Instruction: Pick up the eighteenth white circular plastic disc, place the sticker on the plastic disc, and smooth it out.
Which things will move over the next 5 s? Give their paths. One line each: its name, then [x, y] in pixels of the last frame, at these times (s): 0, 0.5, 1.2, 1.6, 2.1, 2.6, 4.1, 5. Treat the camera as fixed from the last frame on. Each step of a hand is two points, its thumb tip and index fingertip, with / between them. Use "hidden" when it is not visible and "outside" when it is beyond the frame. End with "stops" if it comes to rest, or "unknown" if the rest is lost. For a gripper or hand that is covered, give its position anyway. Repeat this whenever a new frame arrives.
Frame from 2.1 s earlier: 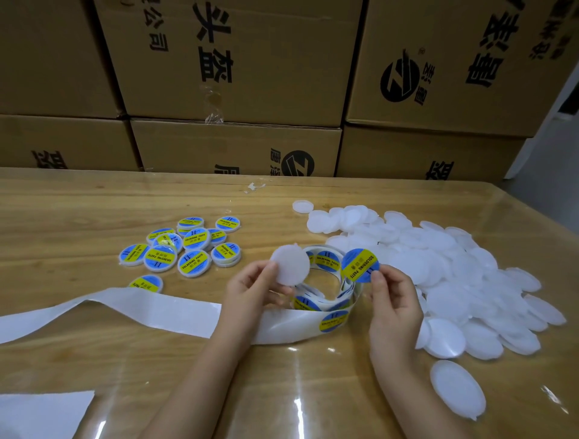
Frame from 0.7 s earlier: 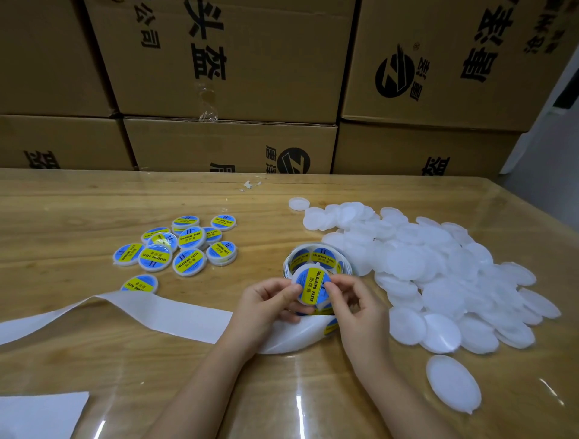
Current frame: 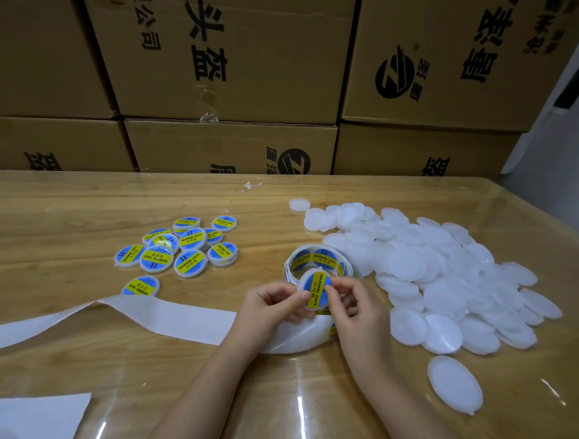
white plastic disc: [316, 290] [317, 292] [313, 309] [306, 304] [309, 295] [305, 308] [303, 311] [298, 311]
round blue and yellow sticker: [317, 291] [318, 293] [313, 309] [306, 304] [309, 295] [305, 308] [303, 311] [298, 311]
left hand: [309, 293]/[313, 301] [312, 296]/[313, 307] [308, 294]/[310, 309] [306, 289]/[308, 303] [305, 298]/[312, 296] [306, 294]/[309, 304] [301, 293]/[307, 293] [298, 287]/[310, 299]
right hand: [326, 287]/[327, 284] [327, 287]/[331, 287] [299, 307]/[310, 288] [324, 293]/[313, 273] [313, 299]/[316, 270] [311, 304]/[316, 292] [302, 304]/[299, 281] [300, 316]/[294, 280]

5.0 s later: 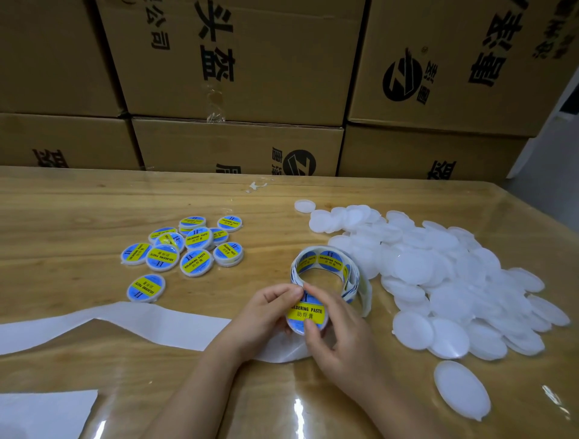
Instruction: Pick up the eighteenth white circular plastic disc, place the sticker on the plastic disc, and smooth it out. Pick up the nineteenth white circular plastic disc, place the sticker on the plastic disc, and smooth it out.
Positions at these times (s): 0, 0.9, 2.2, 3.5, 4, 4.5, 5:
white plastic disc: [307, 313] [227, 251] [181, 264] stops
round blue and yellow sticker: [307, 313] [227, 251] [181, 263] stops
round blue and yellow sticker: hidden hidden [358, 324] [337, 313] [329, 325] [328, 320] [328, 320]
sticker roll with trailing backing strip: [326, 274] [326, 274] [326, 274] [329, 282] stops
left hand: [305, 288]/[317, 301] [217, 248]/[223, 257] [217, 275]/[186, 259] [310, 324]/[321, 306] [309, 324]/[320, 316] [319, 311]/[321, 310] [317, 305]/[326, 319]
right hand: [307, 317]/[301, 281] [342, 296]/[328, 284] [385, 279]/[379, 267] [401, 307]/[393, 279] [408, 323]/[402, 307] [409, 316]/[401, 300] [360, 287]/[346, 287]

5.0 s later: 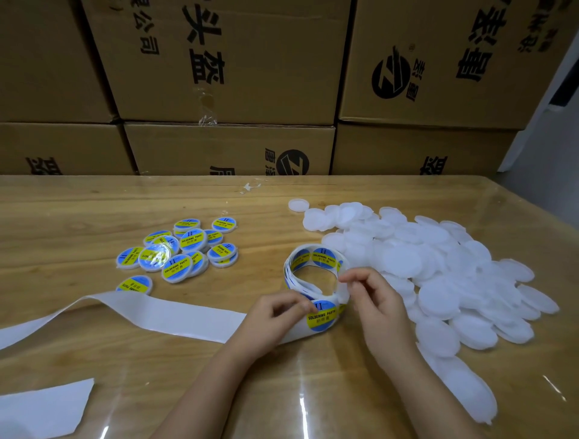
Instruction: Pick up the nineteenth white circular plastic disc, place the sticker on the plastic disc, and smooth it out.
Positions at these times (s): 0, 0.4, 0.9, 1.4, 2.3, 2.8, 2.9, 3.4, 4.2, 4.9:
white plastic disc: [343, 290] [314, 307] [302, 285] [301, 279] [302, 281] [287, 272] [285, 271] [294, 272] [311, 280] [313, 283]
round blue and yellow sticker: [322, 316] [317, 315] [311, 315] [300, 329] [280, 352] [300, 327] [306, 322] [329, 277] [315, 284] [316, 284]
sticker roll with trailing backing strip: [317, 276] [318, 271] [316, 273] [315, 276] [311, 279] [311, 278] [312, 279] [311, 293] [310, 284] [310, 284]
left hand: [310, 301]/[319, 314] [306, 290]/[309, 306] [285, 275]/[290, 292] [290, 279]/[288, 291] [292, 280]/[284, 291] [276, 272]/[277, 286] [273, 270]/[275, 285] [280, 267]/[285, 280] [301, 287]/[311, 284] [304, 289]/[312, 289]
right hand: [352, 282]/[337, 283] [326, 301]/[325, 298] [323, 306]/[320, 301] [307, 315]/[304, 314] [290, 328]/[274, 330] [309, 306]/[301, 303] [315, 301]/[307, 298] [342, 279]/[341, 270] [329, 284]/[329, 275] [328, 285]/[328, 279]

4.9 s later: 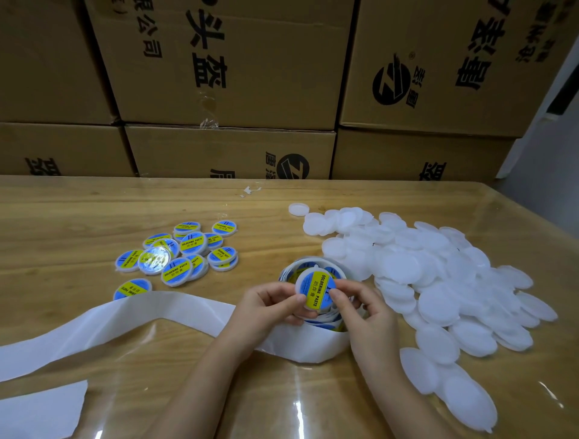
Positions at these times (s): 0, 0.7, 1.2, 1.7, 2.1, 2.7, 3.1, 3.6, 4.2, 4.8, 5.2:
white plastic disc: [314, 289] [315, 294] [318, 292] [317, 290] [325, 300] [330, 314] [327, 305] [314, 298] [303, 305] [309, 316] [308, 314]
round blue and yellow sticker: [317, 290] [317, 296] [320, 292] [317, 290] [325, 300] [330, 314] [328, 305] [314, 298] [303, 305] [309, 319] [308, 315]
left hand: [305, 295]/[313, 294] [309, 302]/[314, 306] [307, 296]/[314, 303] [301, 290]/[311, 297] [310, 297]/[320, 307] [318, 311]/[322, 323] [313, 306]/[319, 317] [315, 305]/[302, 307] [308, 290]/[295, 306] [310, 291]/[292, 312] [305, 289]/[292, 311]
right hand: [329, 290]/[329, 285] [325, 297]/[329, 291] [322, 295]/[333, 276] [334, 295]/[331, 277] [339, 289]/[339, 291] [321, 294]/[340, 304] [313, 306]/[336, 292] [308, 308]/[315, 284] [292, 318]/[304, 280] [315, 297]/[315, 297] [308, 306]/[313, 295]

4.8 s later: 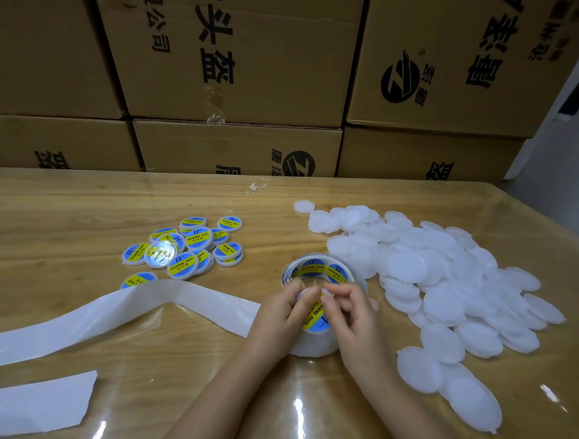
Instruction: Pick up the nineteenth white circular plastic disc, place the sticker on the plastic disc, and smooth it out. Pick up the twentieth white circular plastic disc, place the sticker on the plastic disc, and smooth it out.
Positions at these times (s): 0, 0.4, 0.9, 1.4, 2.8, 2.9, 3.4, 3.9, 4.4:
white plastic disc: [315, 312] [314, 311] [310, 309] [320, 312] [229, 263] [221, 267] stops
round blue and yellow sticker: [315, 315] [314, 312] [310, 309] [320, 312] [229, 263] [221, 267] stops
left hand: [315, 288]/[297, 309] [311, 286]/[297, 307] [300, 279]/[297, 305] [327, 295]/[331, 287] [218, 263]/[217, 258] [208, 267]/[205, 259] [224, 282]/[222, 281] [261, 265]/[265, 267] [326, 308]/[324, 306]
right hand: [321, 293]/[320, 293] [314, 302]/[318, 292] [305, 309]/[313, 290] [335, 293]/[321, 289] [350, 287]/[337, 282] [349, 287]/[338, 283] [360, 286]/[347, 278] [392, 298]/[396, 278] [405, 281]/[405, 273]

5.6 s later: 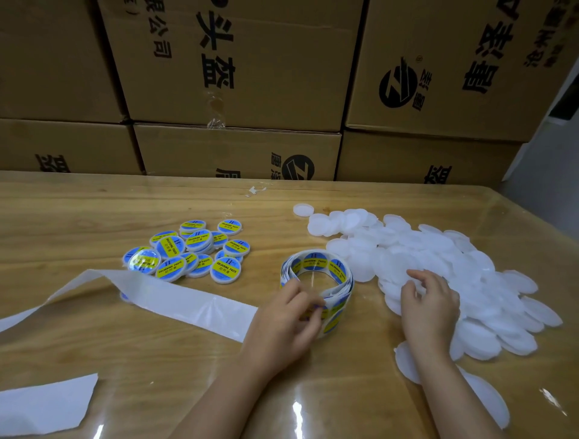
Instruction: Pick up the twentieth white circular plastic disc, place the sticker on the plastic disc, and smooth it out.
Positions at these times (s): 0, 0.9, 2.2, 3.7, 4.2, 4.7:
white plastic disc: [416, 286] [312, 282] [305, 285] [315, 291] [304, 285] [287, 276]
round blue and yellow sticker: [332, 322] hidden [306, 325] [302, 339] [318, 320] [333, 301]
left hand: [318, 307]/[322, 302] [300, 280]/[304, 286] [301, 287]/[294, 292] [310, 291]/[302, 300] [298, 287]/[294, 293] [278, 272]/[279, 285]
right hand: [413, 284]/[409, 272] [319, 310]/[310, 303] [317, 318]/[317, 316] [313, 315]/[305, 320] [305, 320]/[301, 324] [343, 291]/[341, 289]

